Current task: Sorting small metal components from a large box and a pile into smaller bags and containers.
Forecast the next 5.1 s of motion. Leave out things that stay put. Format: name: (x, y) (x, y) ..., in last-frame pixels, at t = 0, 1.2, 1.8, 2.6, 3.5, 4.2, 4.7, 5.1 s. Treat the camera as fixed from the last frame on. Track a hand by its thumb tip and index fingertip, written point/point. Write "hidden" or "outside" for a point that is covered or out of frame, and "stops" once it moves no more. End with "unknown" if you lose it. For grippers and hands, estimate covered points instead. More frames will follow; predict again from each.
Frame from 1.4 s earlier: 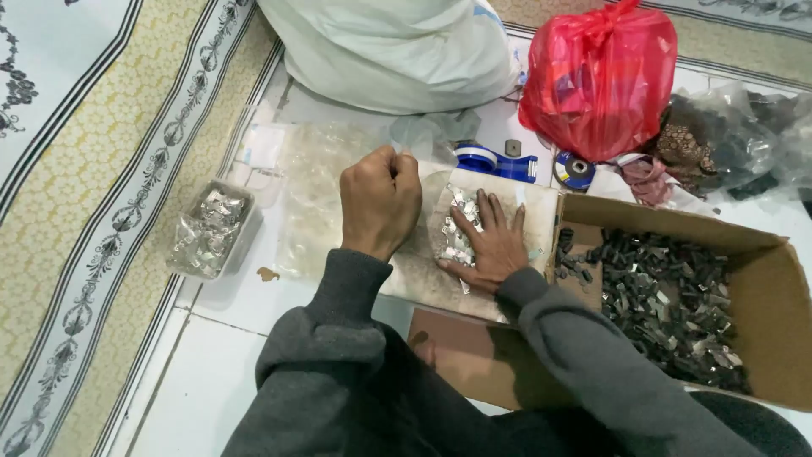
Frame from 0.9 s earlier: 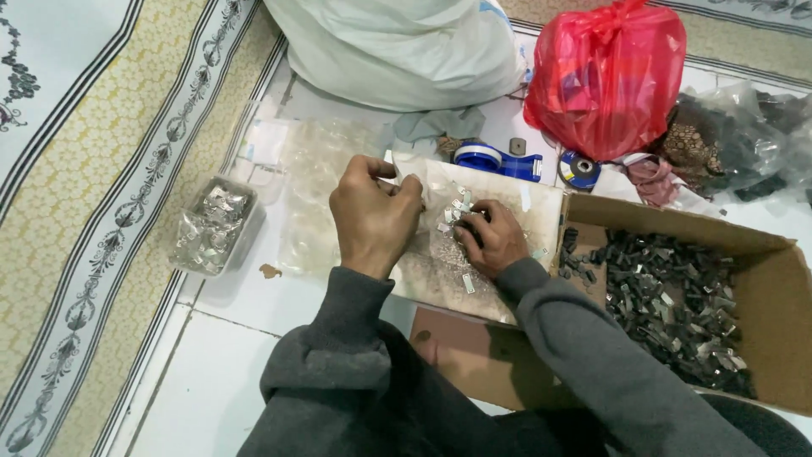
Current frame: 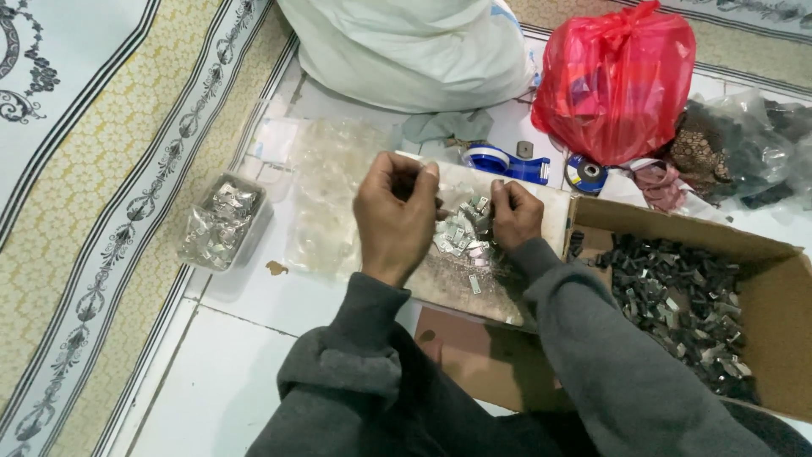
small clear plastic bag: (444, 197) (429, 232) (432, 233) (430, 233) (434, 205) (405, 206) (423, 182) (452, 184)
bunch of small silver metal pieces: (464, 228) (565, 204) (563, 210) hidden (481, 236) (460, 228) (449, 224) (465, 238)
left hand: (428, 166)/(426, 173) (511, 231)/(503, 228) (515, 228)/(506, 225) (512, 225)/(503, 223) (422, 184)/(412, 177) (390, 175)/(379, 166) (411, 177)/(401, 170) (439, 194)/(430, 186)
right hand: (498, 181)/(494, 206) (598, 162)/(577, 182) (594, 187)/(572, 202) (585, 205)/(558, 199) (488, 277)/(545, 232) (443, 277)/(494, 197) (431, 240)/(443, 208) (458, 234)/(463, 223)

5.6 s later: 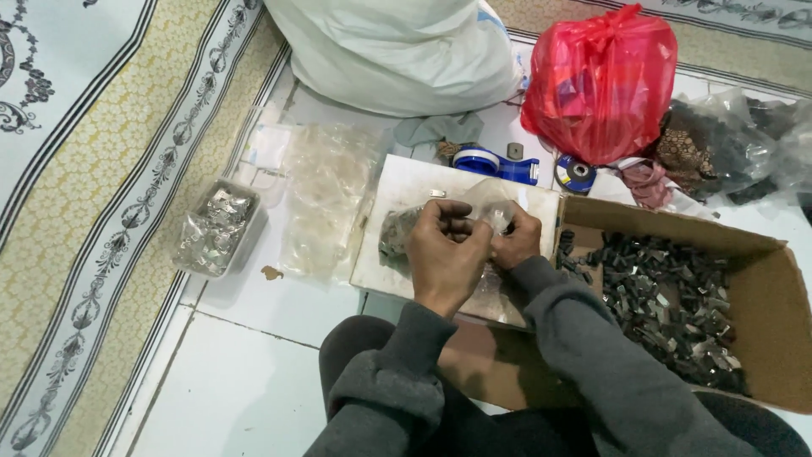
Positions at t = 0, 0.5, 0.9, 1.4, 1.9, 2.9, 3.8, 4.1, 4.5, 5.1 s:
small clear plastic bag: (409, 234) (421, 234) (420, 236) (419, 234) (418, 235) (417, 235) (464, 213) (457, 207) (462, 208) (431, 225)
bunch of small silver metal pieces: (500, 223) (544, 214) (589, 205) (543, 201) (540, 207) hidden (478, 250) (463, 238) hidden hidden
left hand: (479, 226)/(467, 213) (494, 240)/(484, 231) (492, 238)/(484, 232) (490, 233)/(481, 228) (488, 229)/(481, 224) (488, 231)/(480, 226) (445, 208)/(435, 203) (442, 203)/(433, 198) (450, 209)/(441, 201) (462, 212)/(452, 205)
right hand: (476, 216)/(486, 215) (501, 216)/(503, 215) (597, 162)/(585, 176) (575, 174)/(555, 179) (565, 201)/(537, 181) (581, 169)/(526, 140) (446, 294)/(506, 237) (439, 268)/(478, 215) (446, 230)/(459, 233) (489, 204)/(489, 212)

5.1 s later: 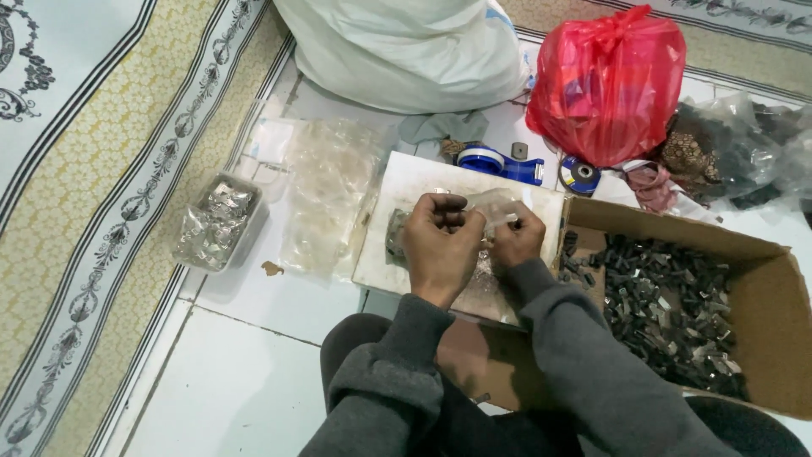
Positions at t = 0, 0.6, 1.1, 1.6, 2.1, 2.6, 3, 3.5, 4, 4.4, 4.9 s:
small clear plastic bag: (438, 226) (410, 236) (410, 230) (413, 230) (411, 233) (406, 232) (401, 185) (390, 184) (419, 173) (462, 190) (409, 228)
bunch of small silver metal pieces: hidden (569, 205) (538, 190) (536, 197) (525, 207) (482, 224) (458, 233) (431, 210) (435, 217) (472, 242) (514, 227)
left hand: (470, 214)/(459, 206) (480, 220)/(473, 212) (480, 212)/(480, 213) (481, 208)/(481, 214) (482, 206)/(480, 212) (474, 200)/(473, 204) (383, 132)/(380, 135) (377, 134)/(372, 137) (407, 154)/(403, 157) (456, 185)/(453, 185) (482, 213)/(484, 210)
right hand: (493, 205)/(493, 213) (589, 151)/(578, 172) (562, 143)/(555, 170) (558, 172)/(549, 173) (552, 199)/(531, 183) (591, 205)/(558, 141) (431, 314)/(479, 233) (397, 249)/(441, 181) (430, 230)/(423, 223) (460, 249)/(469, 243) (477, 238)/(490, 253)

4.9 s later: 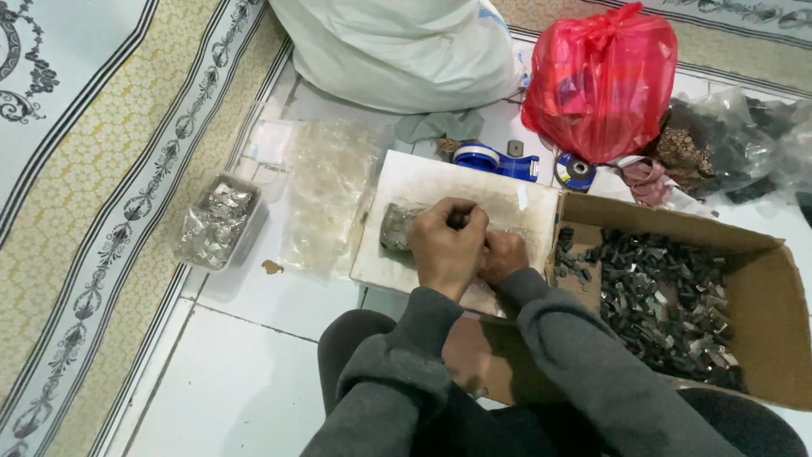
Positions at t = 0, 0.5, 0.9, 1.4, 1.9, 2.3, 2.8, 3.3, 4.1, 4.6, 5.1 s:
small clear plastic bag: (403, 227) (414, 228) (412, 230) (406, 230) (410, 186) (432, 188) (459, 214) (457, 214) (382, 241) (386, 232) (393, 233)
bunch of small silver metal pieces: (509, 226) (566, 204) hidden hidden hidden hidden hidden hidden hidden hidden hidden
left hand: (475, 211)/(477, 209) (487, 215)/(489, 214) (480, 208)/(485, 212) (470, 202)/(477, 208) (391, 153)/(397, 160) (423, 171)/(426, 178) (451, 192)/(453, 197) (446, 190)/(450, 193) (452, 200)/(454, 203) (461, 206)/(463, 209) (471, 203)/(474, 207)
right hand: (474, 237)/(487, 252) (588, 168)/(568, 191) (535, 189)/(521, 171) (575, 197)/(551, 179) (488, 267)/(489, 248) (475, 261)/(476, 247) (514, 211)/(521, 198) (490, 217)/(492, 206) (474, 276)/(473, 267) (523, 232)/(521, 219) (483, 215)/(488, 189)

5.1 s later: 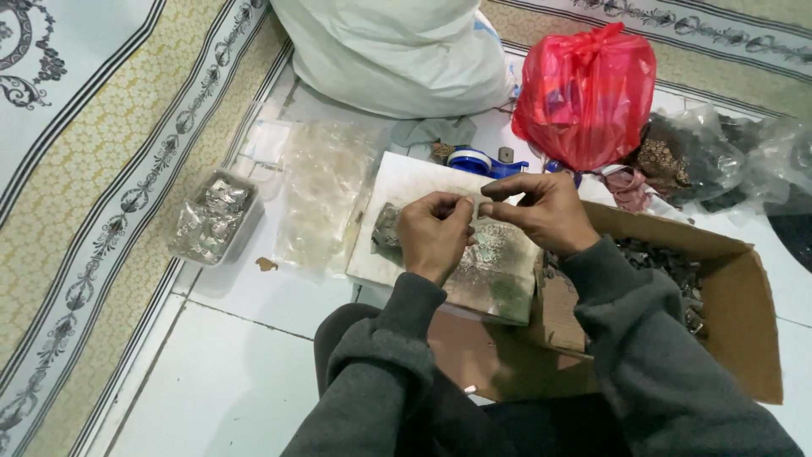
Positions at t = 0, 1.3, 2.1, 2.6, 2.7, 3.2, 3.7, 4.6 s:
small clear plastic bag: (393, 227) (381, 228) (398, 230) (395, 231) (459, 213) (511, 235) (529, 228) (511, 220)
left hand: (468, 199)/(471, 204) (454, 201)/(455, 206) (475, 220)/(477, 223) (473, 209)/(471, 206) (473, 196)/(469, 190) (507, 184)/(500, 170) (511, 214)/(510, 214) (534, 247)/(510, 238)
right hand: (480, 211)/(484, 187) (479, 252)/(482, 241) (513, 242)/(516, 232) (478, 218)/(488, 184) (486, 195)/(487, 193) (557, 176)/(558, 197) (579, 240)/(576, 168) (517, 250)/(518, 237)

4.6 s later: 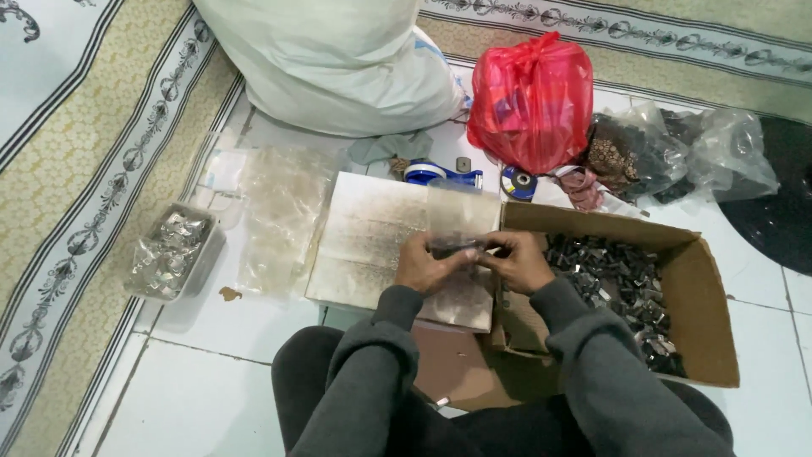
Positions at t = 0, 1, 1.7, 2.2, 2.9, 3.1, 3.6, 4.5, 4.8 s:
small clear plastic bag: (459, 226) (447, 255) (439, 256) (444, 259) (446, 264) (446, 262) (442, 260) (442, 257) (443, 245)
left hand: (481, 251)/(461, 244) (426, 273)/(445, 269) (435, 283)/(444, 280) (441, 295)/(439, 286) (430, 313)/(433, 311) (434, 299)/(431, 306) (422, 289)/(421, 305) (427, 289)/(426, 294) (426, 261)/(424, 256)
right hand: (469, 255)/(470, 241) (472, 265)/(462, 265) (444, 297)/(437, 244) (457, 292)/(457, 263) (475, 313)/(470, 302) (469, 289)/(473, 288) (458, 327)/(454, 318) (465, 296)/(462, 289) (462, 253)/(461, 252)

